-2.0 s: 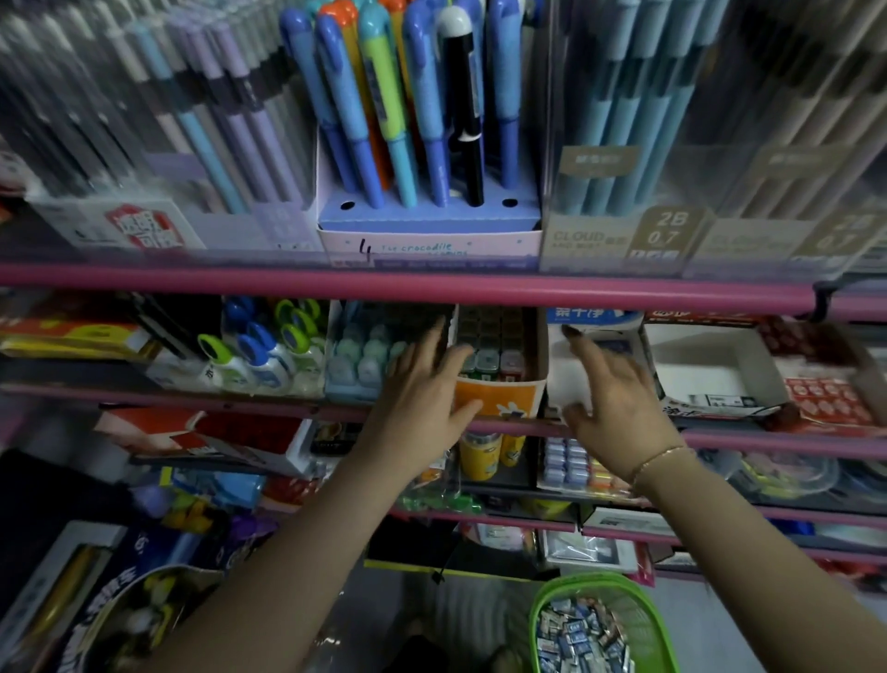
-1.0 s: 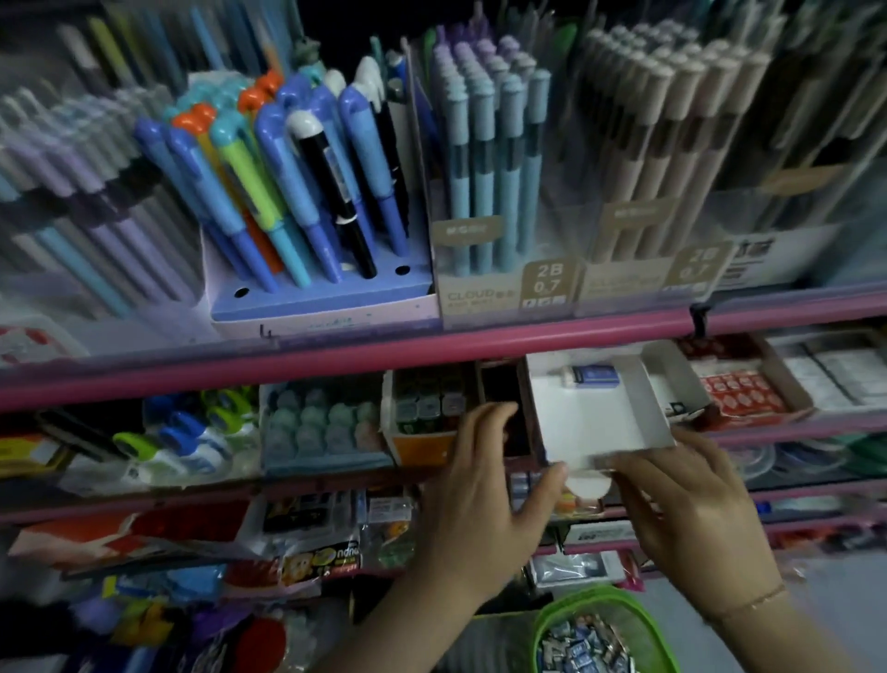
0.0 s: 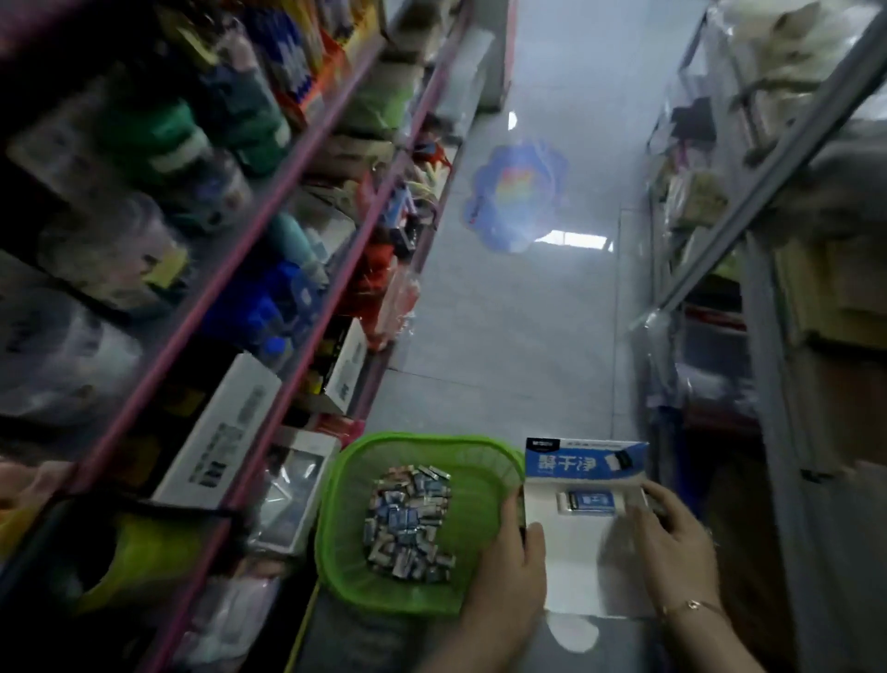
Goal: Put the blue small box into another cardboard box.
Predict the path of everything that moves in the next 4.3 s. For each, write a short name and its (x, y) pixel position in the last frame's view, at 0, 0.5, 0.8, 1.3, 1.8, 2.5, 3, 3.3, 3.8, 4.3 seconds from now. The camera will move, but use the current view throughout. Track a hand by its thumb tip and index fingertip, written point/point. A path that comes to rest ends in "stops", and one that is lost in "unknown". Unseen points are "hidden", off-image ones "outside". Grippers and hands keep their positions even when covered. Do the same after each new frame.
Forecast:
white cardboard display box with blue lid: (588, 530) (588, 547) (569, 556) (567, 575) stops
handful of small blue eraser boxes: hidden hidden hidden hidden hidden hidden hidden hidden (407, 515) (435, 501)
handful of small blue eraser boxes: hidden hidden hidden hidden hidden hidden hidden (432, 477) (413, 472) (460, 481)
left hand: (538, 513)/(531, 472) (563, 546)/(563, 532) unknown
right hand: (631, 491)/(625, 479) (612, 534)/(609, 525) (593, 545)/(589, 537) (604, 532)/(610, 517) (464, 533)/(460, 529) (432, 527)/(426, 512) (431, 491)/(426, 471) (426, 487)/(435, 474) (414, 478)/(419, 466) (449, 483)/(455, 490)

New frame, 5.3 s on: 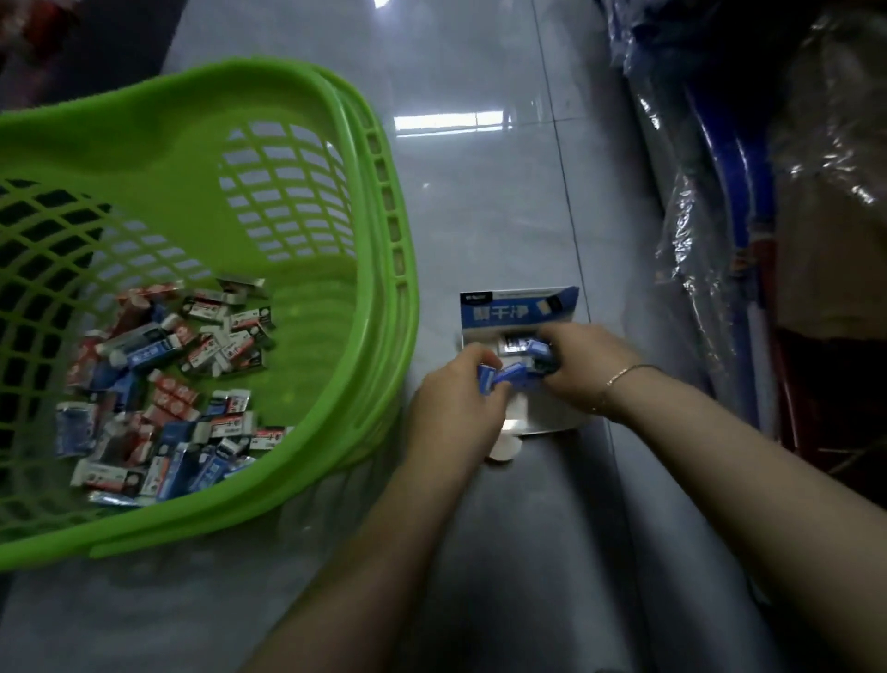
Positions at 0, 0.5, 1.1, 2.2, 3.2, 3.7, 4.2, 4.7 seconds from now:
handful of small blue eraser boxes: (500, 376) (497, 398) (489, 406) hidden (510, 385) (495, 368) (473, 378) (484, 375)
handful of small blue eraser boxes: (538, 355) (536, 384) (538, 405) (535, 396) (547, 358) (533, 367) (496, 411) (499, 413)
left hand: (506, 378)/(500, 365) (480, 388)/(493, 383) (475, 409)/(496, 395) (508, 408)/(502, 398) (514, 387)/(519, 373) (500, 377)/(512, 350) (453, 382)/(462, 363) (467, 381)/(473, 361)
right hand: (528, 372)/(525, 343) (542, 386)/(538, 363) (541, 411)/(518, 402) (526, 390)/(529, 383) (557, 361)/(540, 357) (531, 360)/(533, 350) (495, 406)/(501, 401) (510, 404)/(499, 392)

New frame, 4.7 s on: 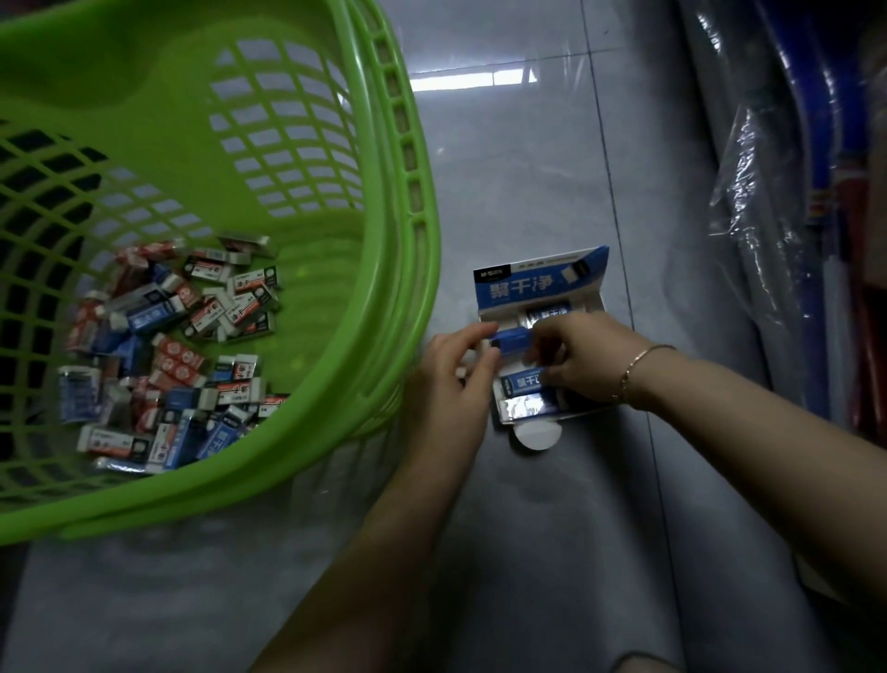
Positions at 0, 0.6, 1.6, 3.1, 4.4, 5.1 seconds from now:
handful of small blue eraser boxes: (509, 340) (535, 396) stops
handful of small blue eraser boxes: (524, 382) (578, 386) stops
left hand: (490, 347)/(497, 324) (539, 355)/(519, 339) (512, 338)/(513, 311) (504, 366)/(496, 326) (524, 358)/(519, 353) (522, 357)/(522, 347)
right hand: (536, 373)/(523, 359) (564, 322)/(552, 313) (580, 330)/(552, 305) (534, 352)/(523, 331) (540, 348)/(522, 328) (567, 332)/(547, 317)

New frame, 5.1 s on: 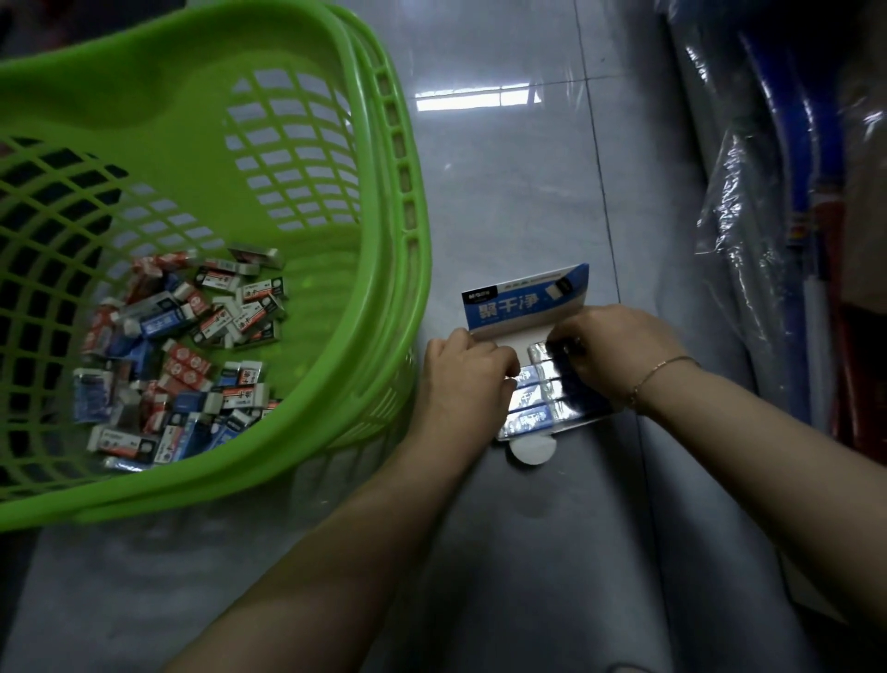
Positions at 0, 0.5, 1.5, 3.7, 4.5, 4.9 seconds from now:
left hand: (516, 368)/(516, 359) (719, 472)/(710, 432) (152, 328)/(161, 300) (156, 348)/(167, 331) (152, 364)/(150, 363) unknown
right hand: (560, 345)/(542, 330) outside (157, 319)/(162, 274) (187, 351)/(195, 332) (206, 364)/(219, 369) unknown

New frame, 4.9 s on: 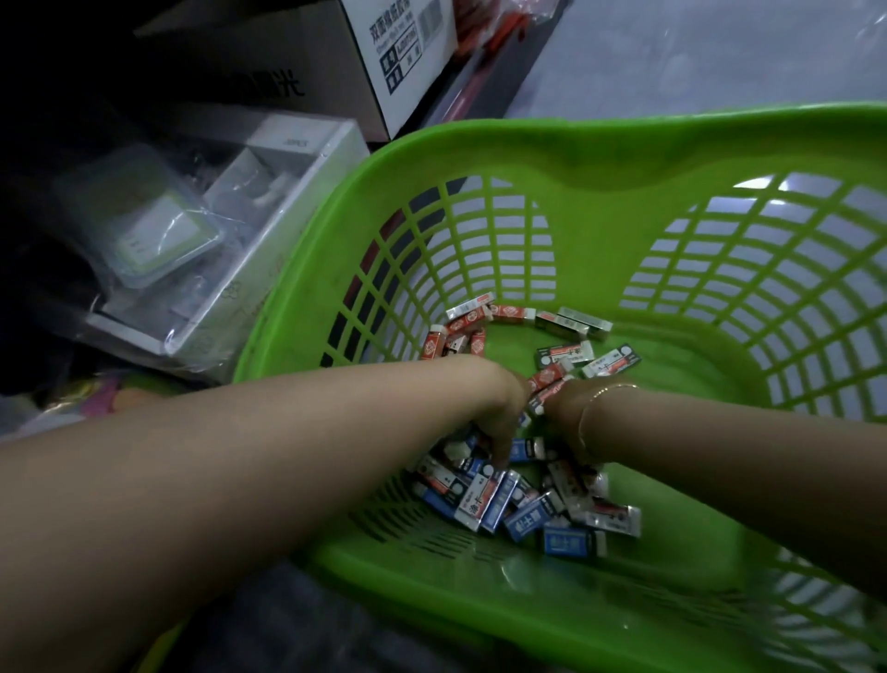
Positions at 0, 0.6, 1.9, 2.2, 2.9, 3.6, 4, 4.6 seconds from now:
bunch of small blue eraser boxes: hidden hidden (871, 265) outside outside (864, 616) outside (879, 620)

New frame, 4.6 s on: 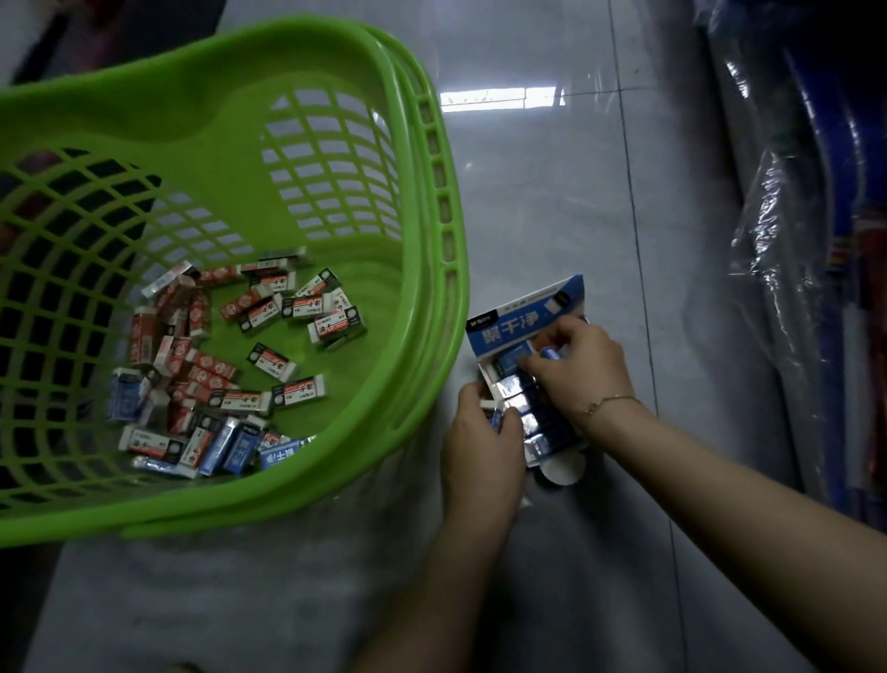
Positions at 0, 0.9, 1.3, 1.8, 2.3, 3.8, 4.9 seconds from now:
bunch of small blue eraser boxes: (495, 415) (538, 429) (538, 425) hidden hidden (484, 416) (538, 388)
bunch of small blue eraser boxes: (529, 357) (587, 351) (571, 355) (573, 338) (560, 356) (541, 368) (571, 362)
left hand: (513, 407)/(502, 382) (564, 362)/(567, 388) (554, 368)/(562, 385) (531, 379)/(518, 356) (523, 406)/(513, 366) (513, 397)/(495, 396) (518, 324)/(537, 348)
right hand: (524, 353)/(532, 343) (578, 332)/(542, 308) (596, 332)/(555, 323) (578, 325)/(588, 317) (566, 322)/(579, 315) (545, 376)/(538, 348) (552, 415)/(538, 383)

